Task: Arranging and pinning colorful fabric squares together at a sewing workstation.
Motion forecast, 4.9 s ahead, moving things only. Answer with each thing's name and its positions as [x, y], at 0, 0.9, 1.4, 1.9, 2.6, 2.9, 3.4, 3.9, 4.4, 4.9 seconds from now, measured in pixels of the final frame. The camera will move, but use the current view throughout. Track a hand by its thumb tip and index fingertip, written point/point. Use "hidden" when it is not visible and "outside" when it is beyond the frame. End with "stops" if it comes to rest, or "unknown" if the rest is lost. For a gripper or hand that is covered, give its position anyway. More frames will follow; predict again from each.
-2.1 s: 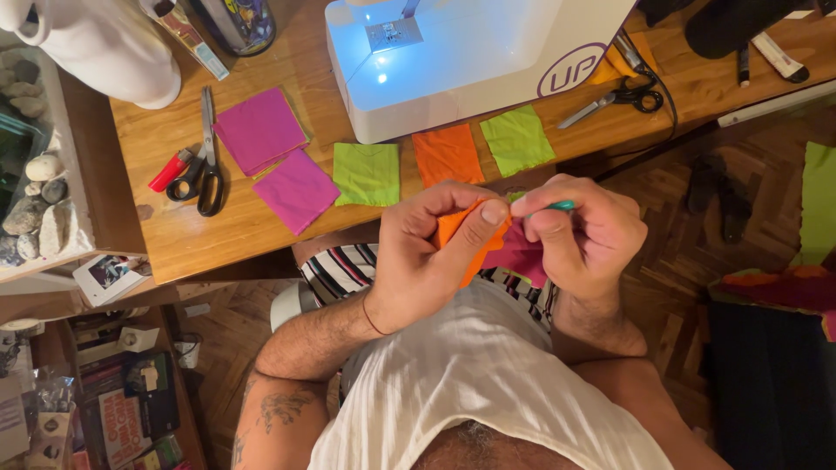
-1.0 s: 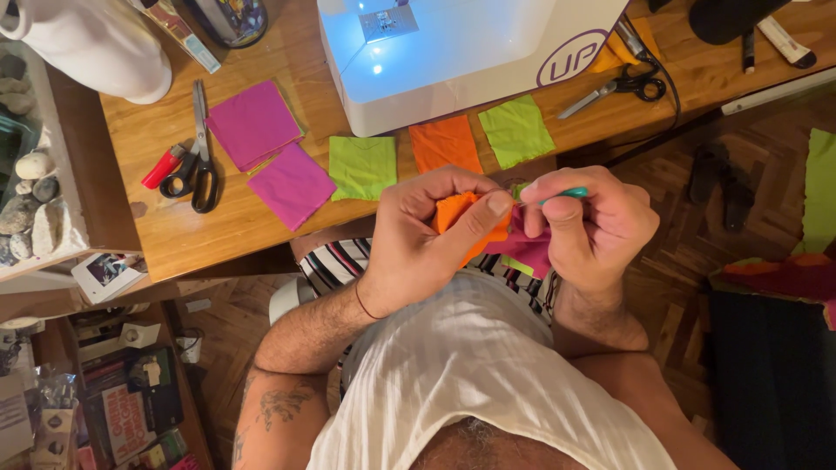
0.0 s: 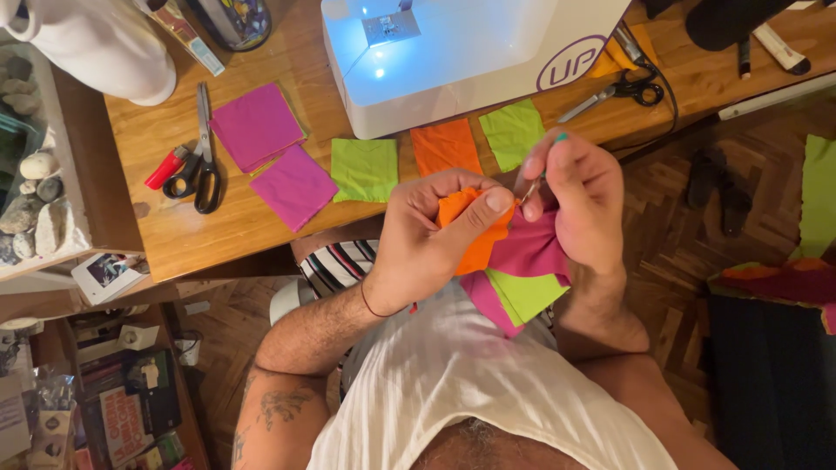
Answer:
teal-handled seam ripper: [545, 167] [554, 191] [558, 194] [552, 196] [551, 191] [550, 199] [551, 201] [554, 199] [551, 201] [548, 207]
left hand: [507, 188]/[510, 203] [516, 189]/[511, 211] [516, 189]/[512, 212] [519, 195]/[515, 216] [514, 207]/[512, 229] [520, 208]/[516, 230] [525, 207]/[520, 231] [519, 206]/[513, 231] stops
right hand: [560, 147]/[531, 175] [564, 190]/[527, 197] [568, 195]/[528, 199] [562, 192]/[524, 205] [567, 175]/[533, 203] [569, 189]/[537, 210] [566, 193]/[535, 212] [570, 192]/[533, 209] [562, 196]/[529, 212] [556, 197]/[525, 221]

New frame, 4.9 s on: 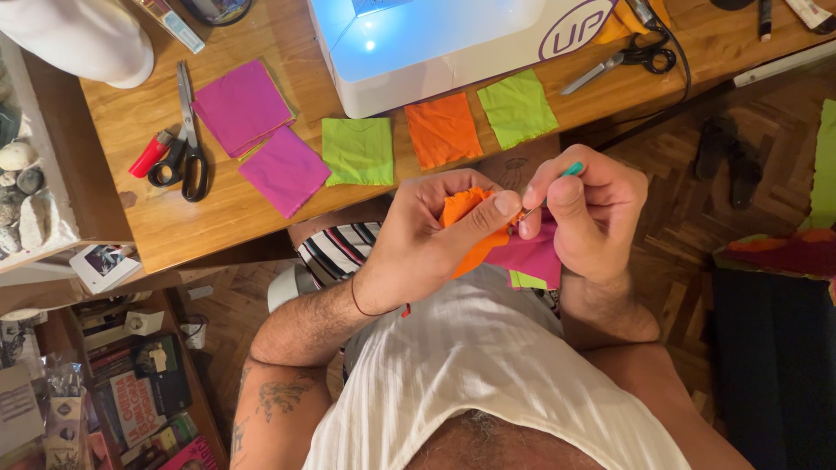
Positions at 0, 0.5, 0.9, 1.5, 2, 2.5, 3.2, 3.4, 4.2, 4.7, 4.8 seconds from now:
teal-handled seam ripper: [551, 191] [550, 222] [566, 176] [563, 182] [558, 177] [559, 179] [554, 177] [556, 184] [554, 184] [546, 192] [547, 192]
left hand: [518, 197]/[513, 223] [518, 180]/[514, 208] [514, 180]/[507, 211] [517, 180]/[510, 212] [522, 181]/[516, 213] [523, 181]/[516, 213] [521, 190]/[516, 220] [520, 190]/[515, 220] [521, 186]/[514, 218] [517, 194]/[513, 225] [515, 197]/[511, 227]
right hand: [560, 180]/[527, 206] [565, 212]/[532, 240] [594, 171]/[548, 184] [582, 182]/[540, 188] [579, 171]/[539, 191] [580, 175]/[540, 191] [573, 163]/[538, 193] [575, 171]/[539, 200] [566, 178]/[532, 196] [556, 181]/[523, 201] [553, 183]/[522, 204]

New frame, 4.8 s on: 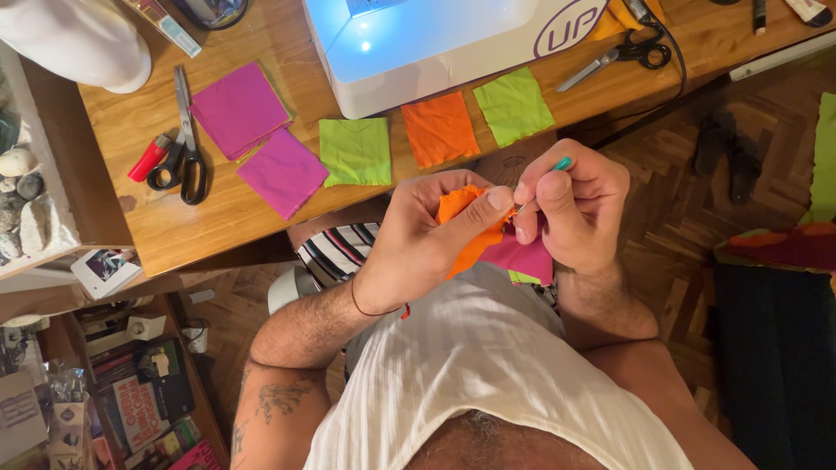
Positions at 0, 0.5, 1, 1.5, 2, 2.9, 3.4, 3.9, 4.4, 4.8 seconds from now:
magenta and green patchwork strip: [520, 256] [518, 267] [521, 270] [522, 269] [530, 266] [533, 269] [535, 266] [532, 266] [537, 268] [535, 275]
teal-handled seam ripper: [542, 187] [542, 192] [540, 187] [542, 183] [558, 182] [579, 194] [570, 188] [567, 188] [555, 186] [557, 194]
left hand: [511, 192]/[507, 222] [507, 197]/[507, 219] [512, 190]/[512, 212] [514, 193]/[512, 213] [535, 216]/[532, 202] [530, 228]/[530, 224] [526, 230]/[526, 226] [526, 228]/[524, 225] [527, 229]/[524, 227] [525, 239]/[526, 234]
right hand: [548, 177]/[518, 199] [554, 185]/[525, 206] [555, 168]/[523, 198] [559, 162]/[525, 188] [582, 153]/[540, 177] [611, 183]/[567, 193] [597, 175]/[559, 192] [591, 179]/[554, 195] [572, 168]/[539, 198] [572, 179]/[541, 206]

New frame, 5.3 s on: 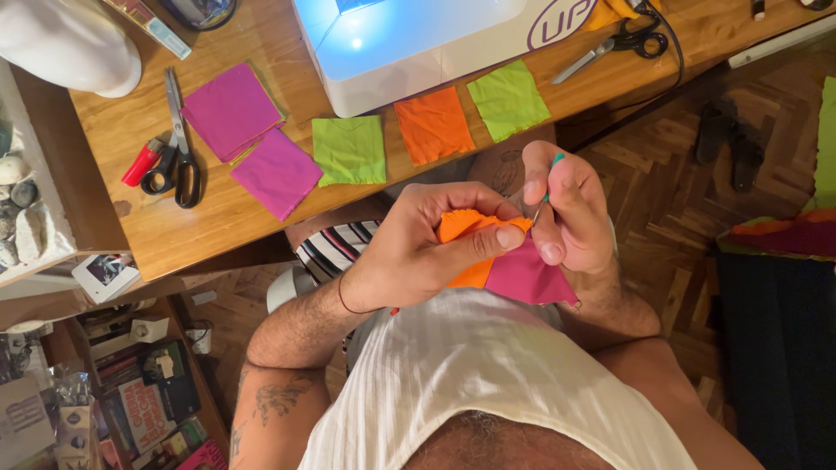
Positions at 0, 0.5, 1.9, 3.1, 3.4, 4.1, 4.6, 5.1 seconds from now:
orange fabric square: [474, 240] [473, 242] [479, 227] [464, 207] [466, 217] [478, 251] [505, 344] [521, 400]
magenta and green patchwork strip: [530, 278] [528, 279] [530, 252] [528, 236] [531, 246] [549, 283] [570, 375] [587, 420]
teal-handled seam ripper: [547, 192] [545, 194] [568, 182] [553, 179] [549, 197] [573, 228] [570, 324] [596, 350]
left hand: [518, 234]/[522, 229] [515, 235]/[520, 230] [515, 204]/[521, 209] [474, 158]/[484, 155] [478, 167]/[487, 164] [490, 207]/[498, 199] [524, 306]/[536, 289] [534, 369]/[542, 349]
right hand: [562, 172]/[533, 202] [558, 170]/[527, 206] [591, 174]/[549, 186] [554, 178]/[532, 177] [533, 197]/[525, 195] [562, 239]/[539, 227] [550, 334]/[548, 316] [586, 369]/[568, 331]

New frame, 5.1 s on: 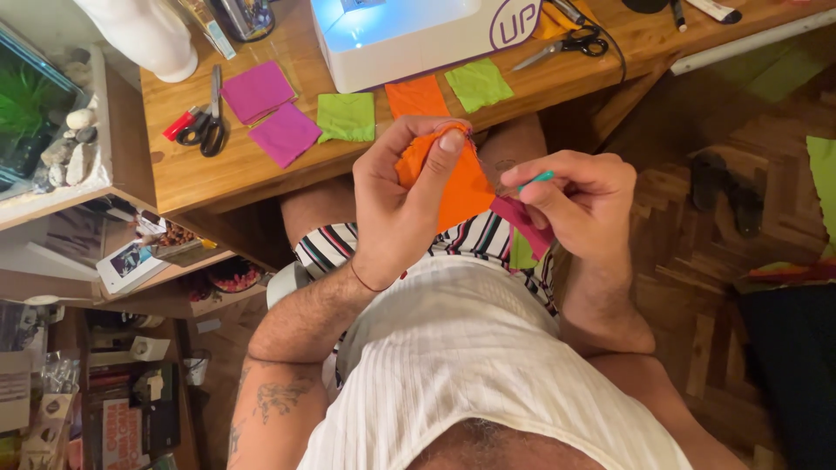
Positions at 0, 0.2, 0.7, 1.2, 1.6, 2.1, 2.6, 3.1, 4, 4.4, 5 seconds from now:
orange fabric square: [451, 179] [450, 194] [414, 147] [413, 38] outside outside outside outside outside outside outside
magenta and green patchwork strip: [524, 231] [524, 237] [501, 220] [501, 152] [455, 110] [424, 73] [416, 102] [418, 115] [416, 117] [425, 118] [415, 113]
teal-handled seam ripper: [532, 181] [534, 183] [498, 178] [510, 102] [485, 53] [478, 24] [454, 66] [456, 75] [451, 83] [466, 73] [449, 87]
left hand: [452, 122]/[463, 119] [452, 130]/[466, 124] [436, 112]/[451, 111] [420, 65]/[428, 61] [405, 33]/[412, 29] [410, 14]/[416, 11] [398, 11]/[406, 2] [397, 16]/[404, 7] [398, 14]/[406, 5] [384, 12]/[397, 12] [381, 10]/[394, 10]
right hand: [522, 193]/[510, 176] [525, 194]/[513, 177] [477, 186]/[474, 173] [496, 98]/[487, 107] [482, 50]/[465, 69] [479, 9]/[456, 41] [472, 49]/[444, 81] [447, 65]/[442, 89] [428, 77]/[437, 97] [465, 59]/[454, 86] [437, 84]/[429, 97]

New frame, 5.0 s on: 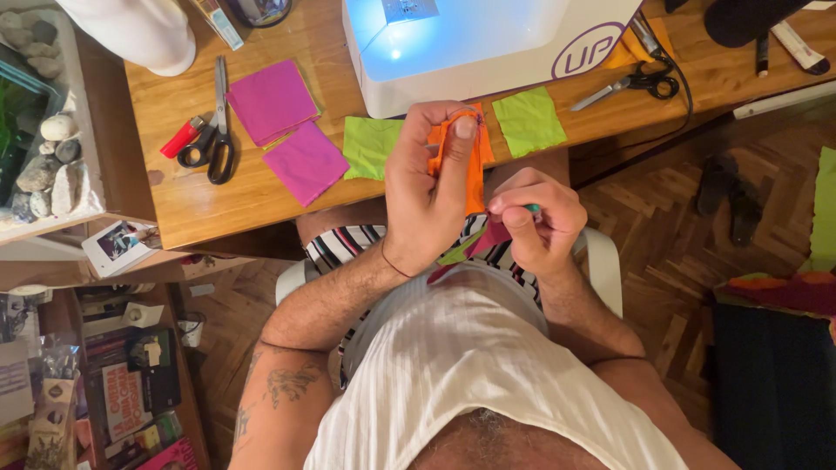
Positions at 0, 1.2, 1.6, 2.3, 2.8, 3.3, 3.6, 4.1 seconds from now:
orange fabric square: [461, 166] [464, 151] [440, 178] [218, 153] stops
magenta and green patchwork strip: [478, 243] [515, 212] [485, 201] [508, 203] [499, 202] [491, 208] [488, 214] [460, 191]
teal-handled seam ripper: [519, 209] [561, 137] [514, 117] [530, 115] [520, 122] [507, 128] [513, 125] [611, 88]
left hand: [455, 120]/[471, 120] [463, 112]/[468, 106] [488, 184]/[470, 151] [239, 129]/[222, 127] [382, 160]/[382, 151] [475, 170]/[473, 167] [419, 155]/[422, 154] [442, 194]/[445, 182]
right hand: [507, 212]/[490, 206] [580, 127]/[546, 137] [525, 99]/[500, 117] [551, 87]/[526, 106] [537, 97]/[511, 114] [516, 105]/[493, 122] [522, 109]/[499, 124] [593, 81]/[585, 79]

